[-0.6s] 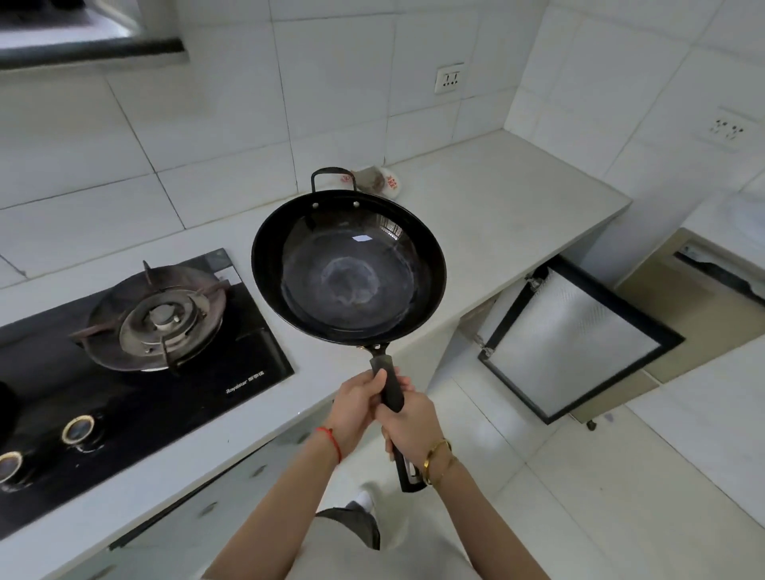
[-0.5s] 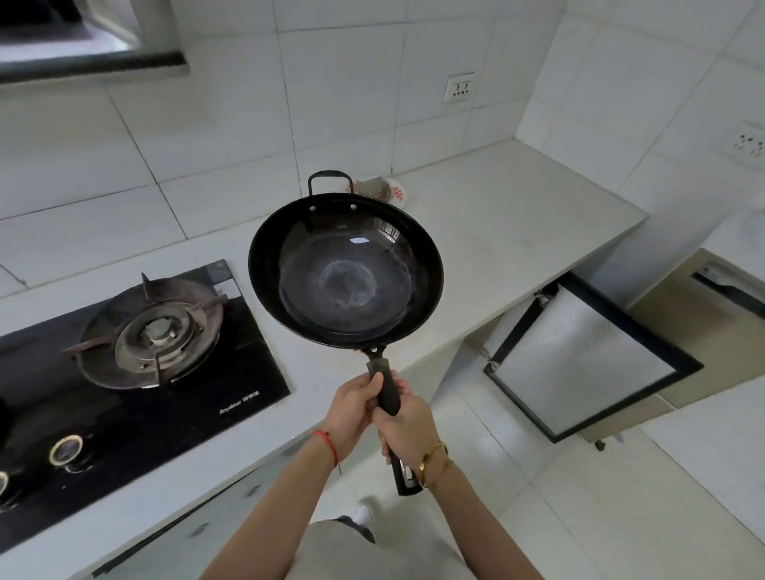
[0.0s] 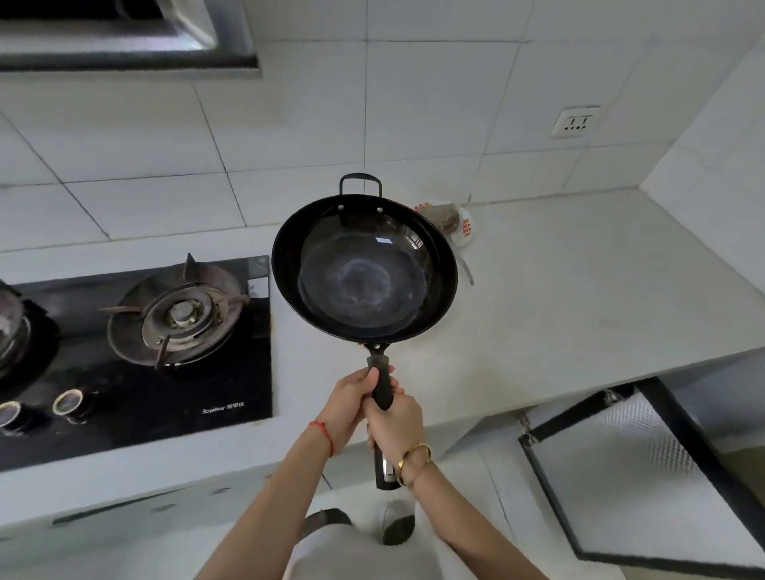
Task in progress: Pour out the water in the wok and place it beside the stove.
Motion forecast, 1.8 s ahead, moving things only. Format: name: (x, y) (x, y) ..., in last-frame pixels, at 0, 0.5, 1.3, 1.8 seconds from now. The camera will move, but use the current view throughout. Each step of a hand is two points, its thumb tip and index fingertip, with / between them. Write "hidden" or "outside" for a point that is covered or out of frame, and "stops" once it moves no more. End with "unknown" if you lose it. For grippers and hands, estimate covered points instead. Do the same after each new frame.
black wok with long handle: (365, 271) (356, 272) (347, 277) (347, 280)
left hand: (377, 370)/(394, 373) (369, 360)/(385, 361) (361, 365)/(377, 365) (366, 370)/(375, 370)
right hand: (367, 399)/(368, 404) (363, 385)/(364, 391) (355, 389)/(357, 396) (357, 393)/(358, 412)

